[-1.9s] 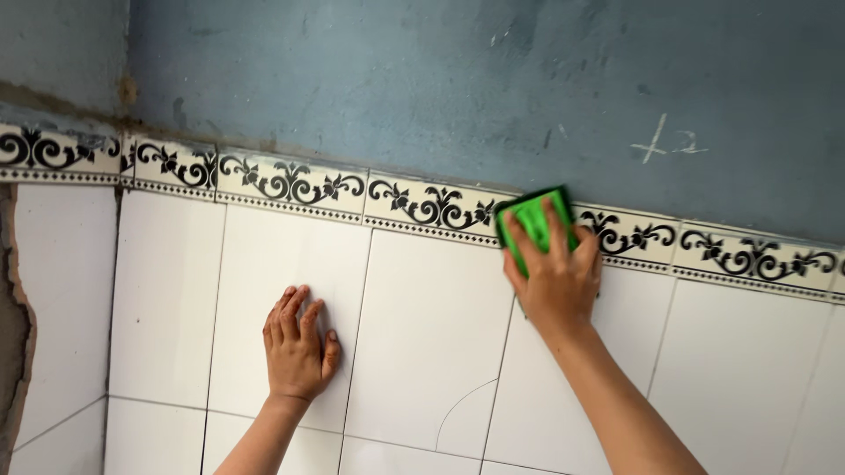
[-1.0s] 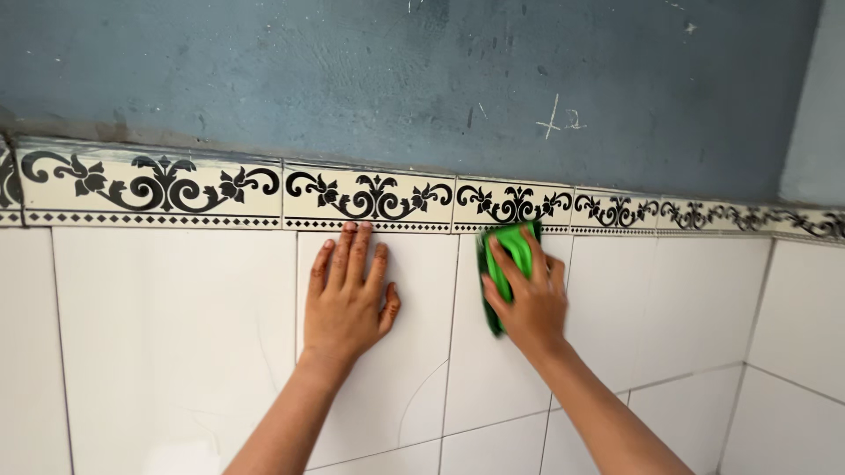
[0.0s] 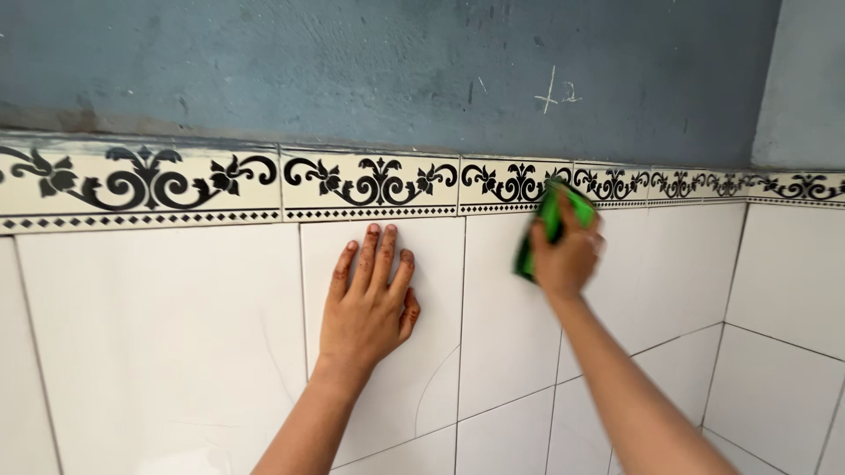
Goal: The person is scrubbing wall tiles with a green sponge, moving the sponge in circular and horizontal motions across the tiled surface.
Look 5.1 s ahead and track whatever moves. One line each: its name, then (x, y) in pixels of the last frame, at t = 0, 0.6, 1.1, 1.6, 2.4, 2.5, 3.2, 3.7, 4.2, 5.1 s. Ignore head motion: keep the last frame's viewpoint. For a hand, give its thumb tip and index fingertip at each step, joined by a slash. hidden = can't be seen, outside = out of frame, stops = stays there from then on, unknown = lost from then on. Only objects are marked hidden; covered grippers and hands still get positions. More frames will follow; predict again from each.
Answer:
green scrubbing sponge with handle: (554, 224) (554, 299) (472, 337) (558, 229) (516, 321) (505, 380) (364, 223) (524, 211) (328, 336) (537, 242)
left hand: (404, 288)/(401, 253) (407, 305)/(394, 256) (403, 307)/(395, 271) (411, 314)/(400, 278) (412, 373)/(407, 343) (412, 376)/(407, 344) (379, 377)/(363, 348) (315, 414)/(291, 382) (346, 408)/(309, 365) (402, 379)/(378, 330)
right hand: (530, 229)/(556, 199) (533, 314)/(539, 281) (466, 364)/(457, 333) (527, 251)/(551, 214) (502, 354)/(507, 328) (503, 402)/(494, 384) (361, 267)/(340, 233) (493, 236)/(511, 192) (308, 371)/(271, 357) (513, 263)/(528, 221)

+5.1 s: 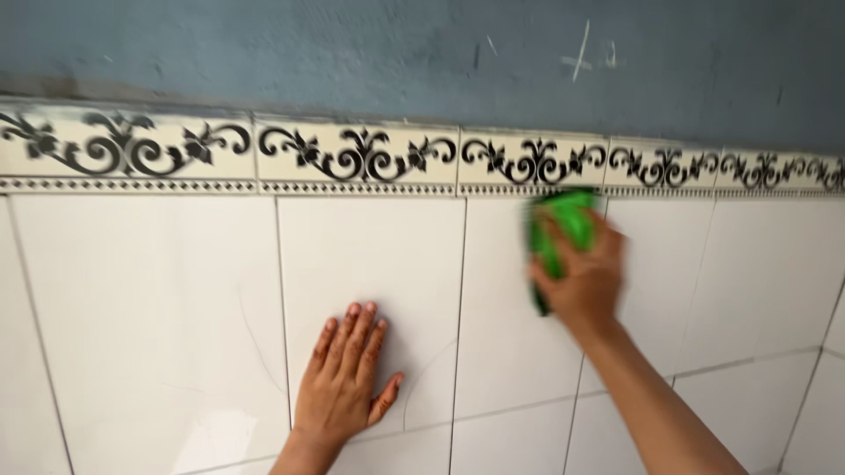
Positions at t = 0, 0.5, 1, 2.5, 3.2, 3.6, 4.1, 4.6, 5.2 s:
green scrubbing sponge with handle: (561, 237) (546, 233) (544, 242) (553, 407) (647, 468) (564, 373) (648, 438) (614, 418) (609, 403)
left hand: (398, 371)/(377, 318) (401, 368)/(383, 321) (397, 372)/(380, 326) (418, 369)/(400, 340) outside/(472, 460) outside/(484, 455) outside/(499, 422) outside/(505, 407) (475, 469)/(514, 410)
right hand: (534, 259)/(552, 214) (512, 255)/(528, 205) (517, 266)/(539, 221) (519, 424)/(544, 389) (625, 454)/(658, 430) (533, 388)/(546, 350) (629, 431)/(660, 407) (592, 421)/(620, 387) (589, 418)/(608, 377)

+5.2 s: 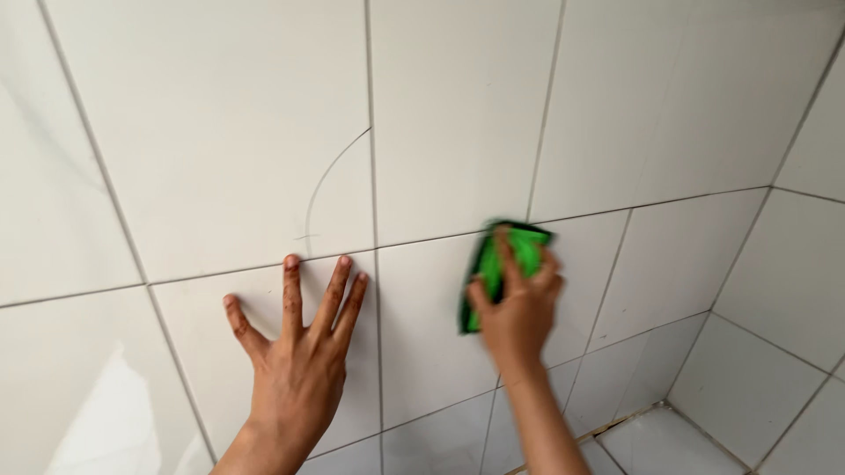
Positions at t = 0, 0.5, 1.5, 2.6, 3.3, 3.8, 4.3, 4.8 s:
green scrubbing sponge with handle: (504, 269) (531, 414) (520, 432) (464, 423) (432, 400) (426, 395) (370, 420) outside
left hand: (310, 350)/(364, 276) (342, 378)/(367, 274) (367, 317)/(347, 261) (340, 321)/(337, 270) (324, 333)/(334, 277) (309, 348)/(309, 303) (320, 362)/(320, 314) (334, 355)/(336, 306)
right hand: (480, 288)/(505, 238) (540, 390)/(570, 392) (525, 410)/(558, 404) (437, 417)/(465, 386) (420, 404)/(450, 366) (404, 391)/(445, 364) (342, 435)/(368, 401) outside

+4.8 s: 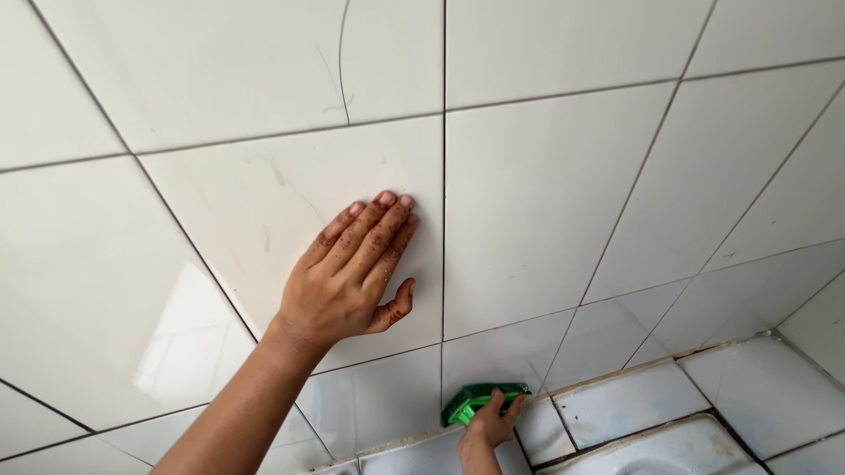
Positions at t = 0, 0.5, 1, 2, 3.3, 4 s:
green scrubbing sponge with handle: (483, 402) (441, 406) (448, 404) (496, 396) (521, 317) (512, 362)
left hand: (407, 268)/(410, 213) (399, 265)/(406, 216) (399, 266)/(408, 220) (409, 267)/(417, 226) (442, 284)/(447, 254) (444, 290)/(446, 255)
right hand: (498, 385)/(528, 389) (442, 387)/(482, 381) (449, 388)/(488, 379) (512, 380)/(520, 384) (496, 322)/(537, 294) (504, 354)/(549, 340)

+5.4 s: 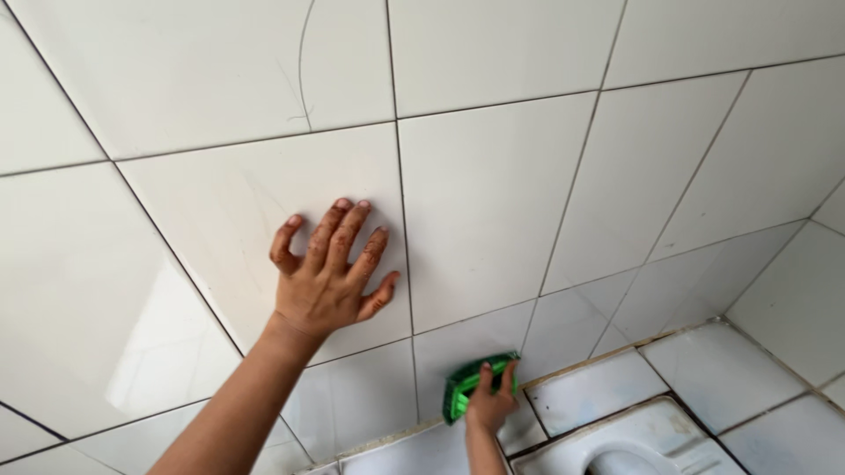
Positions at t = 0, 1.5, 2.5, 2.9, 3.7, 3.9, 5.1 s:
green scrubbing sponge with handle: (479, 385) (493, 346) (460, 365) (490, 370) (461, 337) (477, 377) (401, 401)
left hand: (392, 264)/(377, 226) (400, 263)/(385, 231) (415, 264)/(400, 234) (419, 265)/(400, 233) (419, 274)/(404, 240) (419, 272)/(408, 238) (333, 318)/(334, 295)
right hand: (486, 354)/(519, 349) (494, 332)/(532, 315) (457, 359)/(493, 342) (491, 355)/(523, 342) (454, 333)/(494, 316) (478, 369)/(509, 364) (408, 382)/(446, 378)

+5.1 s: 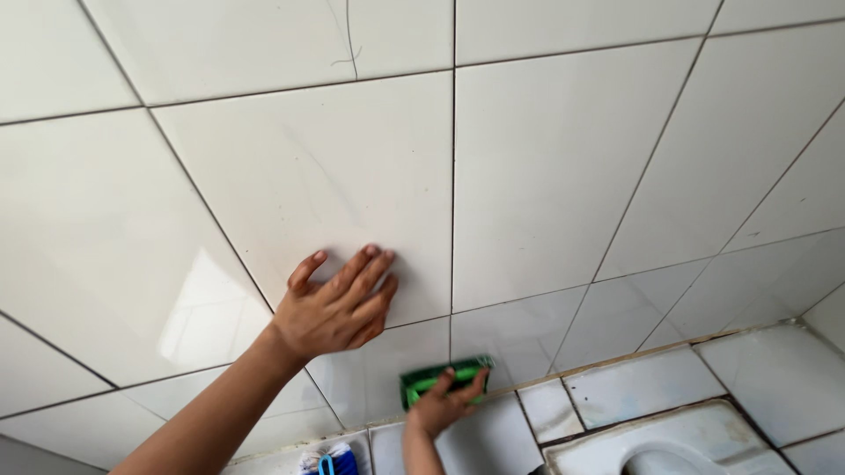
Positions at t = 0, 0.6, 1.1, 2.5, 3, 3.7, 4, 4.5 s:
green scrubbing sponge with handle: (445, 384) (490, 396) (418, 410) (585, 226) (678, 235) (474, 326) (755, 54) (547, 140)
left hand: (391, 302)/(393, 279) (380, 310)/(381, 286) (386, 309)/(386, 282) (489, 183)/(466, 146) (455, 157)/(433, 126) outside/(196, 16) (378, 28)/(382, 71) (458, 51)/(417, 28)
right hand: (453, 366)/(491, 365) (502, 389)/(528, 386) (430, 401)/(463, 399) (542, 255)/(570, 219) (653, 224)/(717, 196) (528, 196)/(517, 151) (700, 92)/(732, 24) (517, 168)/(503, 138)

